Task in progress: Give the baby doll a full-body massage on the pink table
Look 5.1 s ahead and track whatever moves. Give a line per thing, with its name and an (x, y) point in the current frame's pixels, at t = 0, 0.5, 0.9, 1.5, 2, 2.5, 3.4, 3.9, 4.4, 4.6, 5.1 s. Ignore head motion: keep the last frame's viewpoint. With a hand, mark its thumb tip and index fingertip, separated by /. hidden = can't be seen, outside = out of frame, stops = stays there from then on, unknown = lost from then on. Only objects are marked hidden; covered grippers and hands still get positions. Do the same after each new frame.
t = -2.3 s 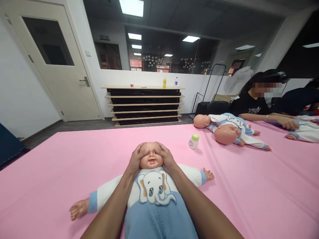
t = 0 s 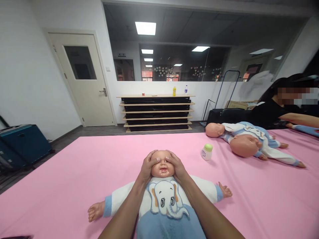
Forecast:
left hand: (159, 159)/(158, 152) (160, 159)/(159, 152) (159, 158)/(158, 151) (158, 158)/(158, 152) (158, 157)/(159, 152) (159, 158)/(158, 151) (155, 154)/(157, 154) unknown

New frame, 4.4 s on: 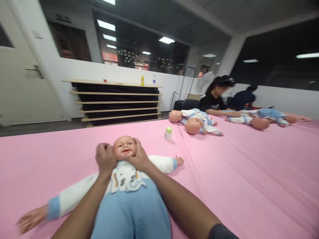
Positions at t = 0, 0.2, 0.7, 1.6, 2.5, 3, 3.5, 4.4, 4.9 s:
right hand: (123, 159)/(134, 139) (124, 157)/(133, 139) (126, 158)/(133, 144) (132, 156)/(135, 143) (131, 156)/(135, 143) (128, 159)/(136, 141) (130, 157)/(136, 142) (136, 151)/(136, 142) (134, 153)/(135, 142)

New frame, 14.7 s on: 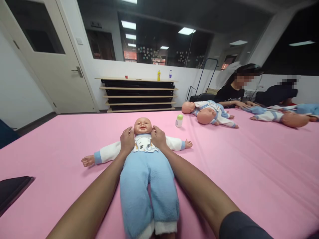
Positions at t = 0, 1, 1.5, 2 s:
right hand: (154, 130)/(153, 126) (188, 145)/(182, 138) (161, 126)/(159, 112) (148, 147)/(144, 143)

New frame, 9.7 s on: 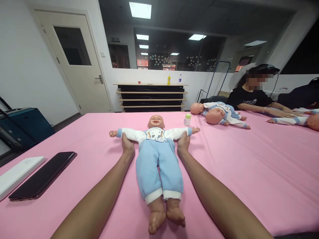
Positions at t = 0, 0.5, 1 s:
right hand: (185, 131)/(184, 128) (160, 139)/(160, 131) (185, 131)/(188, 129)

